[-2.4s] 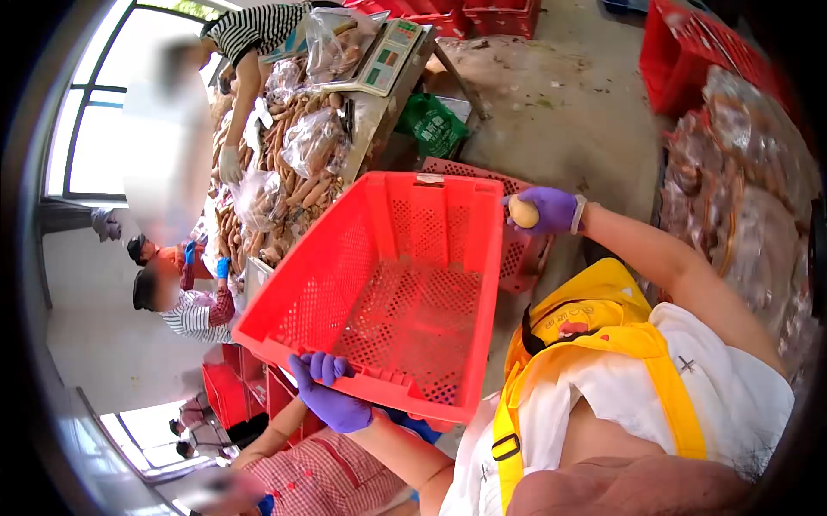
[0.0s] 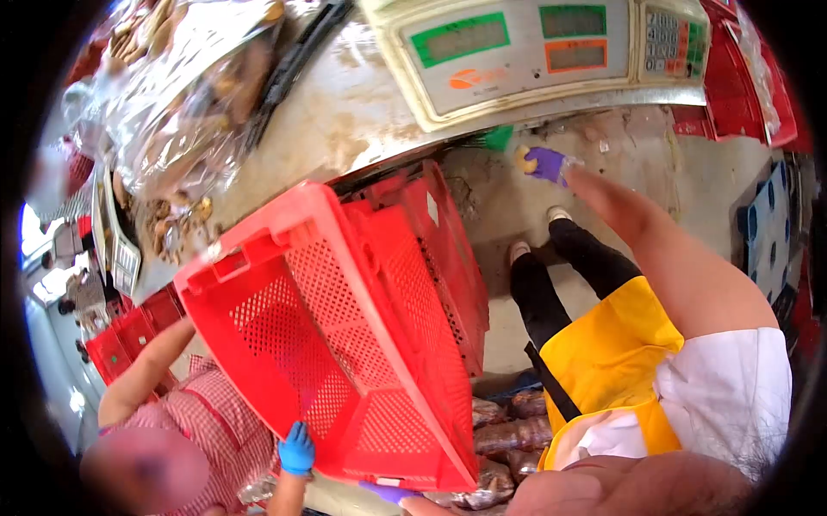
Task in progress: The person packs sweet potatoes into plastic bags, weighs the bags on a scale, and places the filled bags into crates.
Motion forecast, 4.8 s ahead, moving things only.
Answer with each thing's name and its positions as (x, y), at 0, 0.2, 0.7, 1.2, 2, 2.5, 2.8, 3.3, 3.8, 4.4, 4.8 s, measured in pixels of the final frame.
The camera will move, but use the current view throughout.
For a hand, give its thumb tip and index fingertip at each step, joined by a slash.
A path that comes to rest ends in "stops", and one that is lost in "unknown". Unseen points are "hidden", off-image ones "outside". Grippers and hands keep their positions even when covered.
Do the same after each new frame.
red plastic crate: (329, 348) (337, 345) (359, 343) (352, 344) (314, 360) stops
small yellow sweet potato piece: (526, 160) (515, 216) (219, 361) hidden hidden hidden hidden hidden hidden hidden hidden
left hand: (287, 437)/(300, 425) (326, 459)/(336, 447) (362, 478)/(378, 467) (359, 483)/(372, 469) unknown
right hand: (529, 159)/(523, 157) (531, 209)/(502, 205) (206, 361)/(218, 352) (180, 371)/(190, 375) unknown

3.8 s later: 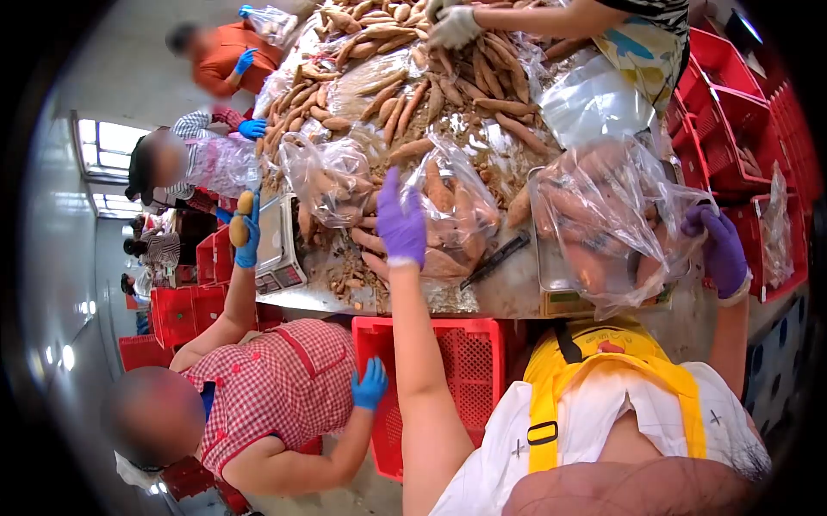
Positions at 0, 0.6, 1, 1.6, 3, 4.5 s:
clear bag of sweet potatoes: (607, 222) (607, 226) (608, 222) (612, 220) (626, 231) (646, 247)
long tapered sweet potato: hidden hidden hidden (470, 21) (471, 202) hidden
left hand: (404, 193)/(390, 180) (448, 227)/(427, 229) (459, 195)/(431, 189) (469, 30)/(460, 22) (438, 220)/(457, 156) (613, 362)/(629, 348)
right hand: (707, 215)/(694, 213) (703, 223)/(689, 221) (698, 225)/(685, 225) (707, 240)/(694, 237) (726, 257)/(708, 253) (756, 277)/(751, 253)

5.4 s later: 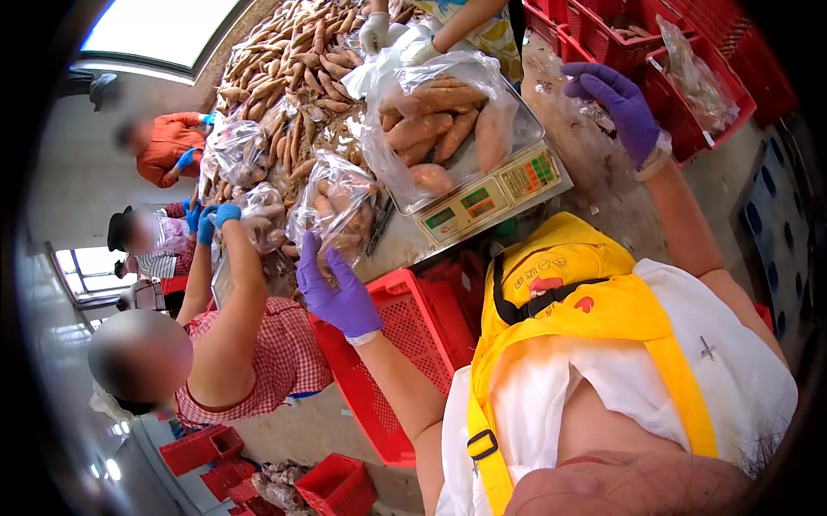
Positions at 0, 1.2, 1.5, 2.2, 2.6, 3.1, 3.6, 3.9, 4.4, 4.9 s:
clear bag of sweet potatoes: (439, 129) (418, 138) (416, 123) (415, 142) (422, 133) (427, 136) (425, 140) (426, 137) (447, 136) (435, 144)
left hand: (331, 250)/(307, 237) (292, 150)/(321, 124) (298, 168)/(322, 128) (369, 106)/(374, 85) (360, 111)/(352, 106) (344, 92)/(343, 88) (369, 111)/(373, 91) (388, 104)/(390, 99) (384, 107)/(381, 101) (426, 244)/(408, 227)
right hand: (586, 83)/(568, 72) (403, 128)/(402, 124) (506, 69)/(494, 34) (348, 91)/(332, 90) (449, 126)/(449, 126) (450, 114)/(459, 108) (400, 91)/(381, 83) (380, 86)/(370, 85) (468, 139)/(470, 135) (416, 110)/(419, 124)

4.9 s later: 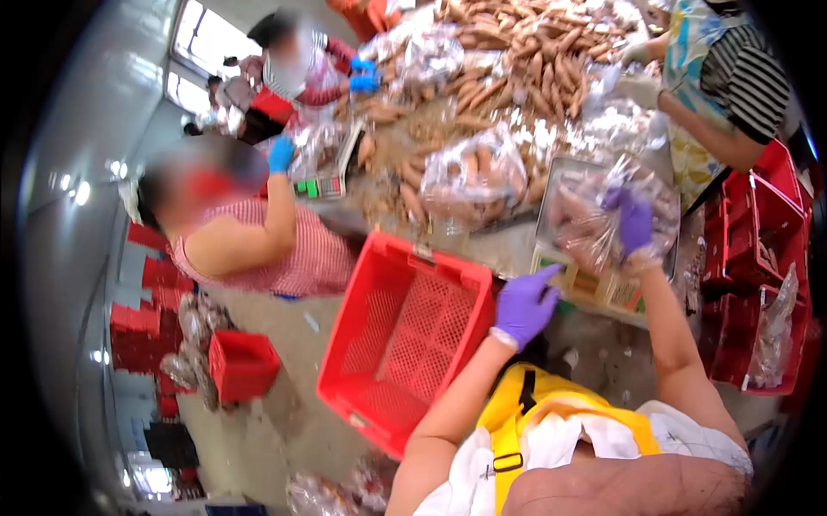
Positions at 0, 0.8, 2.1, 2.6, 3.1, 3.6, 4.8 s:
clear bag of sweet potatoes: (605, 217) (407, 312) (440, 315) stops
clear bag of sweet potatoes: (473, 178) (473, 178) (473, 178) (487, 168) (478, 189) (456, 191) (610, 212)
left hand: (554, 289)/(554, 265) (359, 327)/(378, 308) (514, 240)/(489, 212) (485, 159)/(441, 128) (409, 183)/(406, 187) (413, 216)/(396, 213) (563, 140)/(578, 132)
right hand: (624, 188)/(614, 196) (373, 245)/(387, 275) (545, 303)/(543, 312) (517, 169)/(518, 172) (482, 125)/(485, 130) (430, 86)/(426, 95) (709, 214)/(708, 186)

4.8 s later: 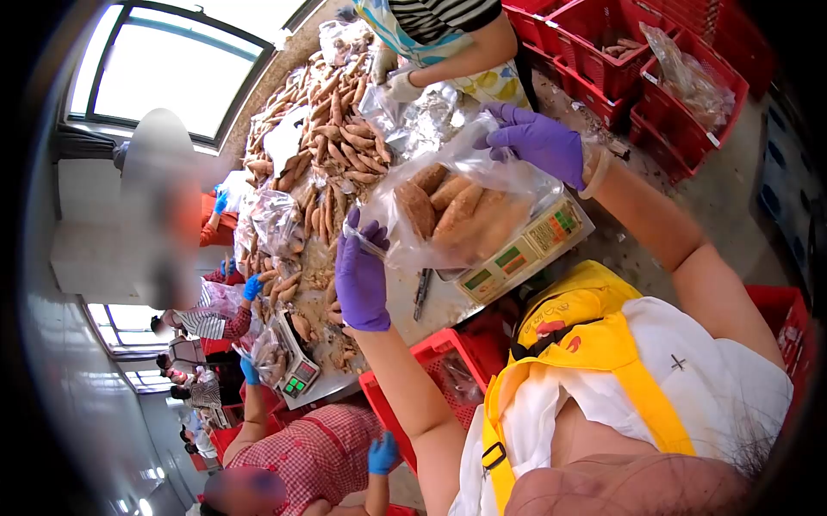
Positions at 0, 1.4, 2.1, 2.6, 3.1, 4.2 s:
clear bag of sweet potatoes: (459, 209) (461, 191) (464, 199) (462, 202) stops
large reddish sweet potato: hidden hidden (334, 263) (386, 297) stops
slender sweet potato: hidden (348, 314) (348, 314) (348, 314) (341, 284) (359, 284)
left hand: (348, 238)/(358, 214) (441, 204)/(420, 202) (325, 281)/(340, 252) (374, 297)/(362, 303) (349, 283)/(330, 291) (318, 224)/(329, 227)
right hand: (493, 136)/(474, 117) (410, 84)/(405, 106) (447, 113)/(440, 130) (425, 129)/(423, 145) (400, 141)/(399, 152) (404, 156)/(405, 165)

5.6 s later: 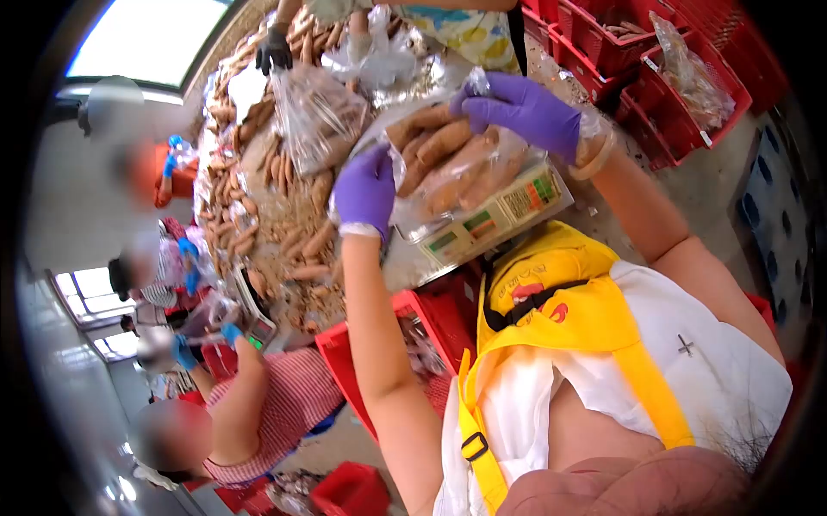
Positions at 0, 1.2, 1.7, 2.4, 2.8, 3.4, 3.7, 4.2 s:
clear bag of sweet potatoes: (455, 161) (390, 163) (379, 159) (357, 165) (366, 161) (377, 152) (380, 150) (388, 139)
clear bag with a few sweet potatoes: (317, 119) (317, 119) (292, 166) (317, 189) (324, 190) stops
thick sweet potato: hidden hidden hidden (305, 181) (305, 176) (349, 193) stops
long tan sweet potato: hidden hidden hidden hidden hidden (311, 179) (314, 178) (291, 160)
left hand: (387, 157)/(387, 147) (340, 160)/(328, 134) (297, 186)/(284, 181) (296, 194)/(287, 193) (306, 190)/(291, 193) (292, 193)/(284, 167) (305, 195)/(299, 187) (286, 186)/(270, 166)
right hand: (469, 107)/(459, 113) (415, 93)/(406, 106) (408, 91)/(403, 102) (373, 117)/(375, 126) (391, 110)/(388, 121) (415, 111)/(412, 123) (426, 112)/(420, 122) (423, 87)/(411, 98)

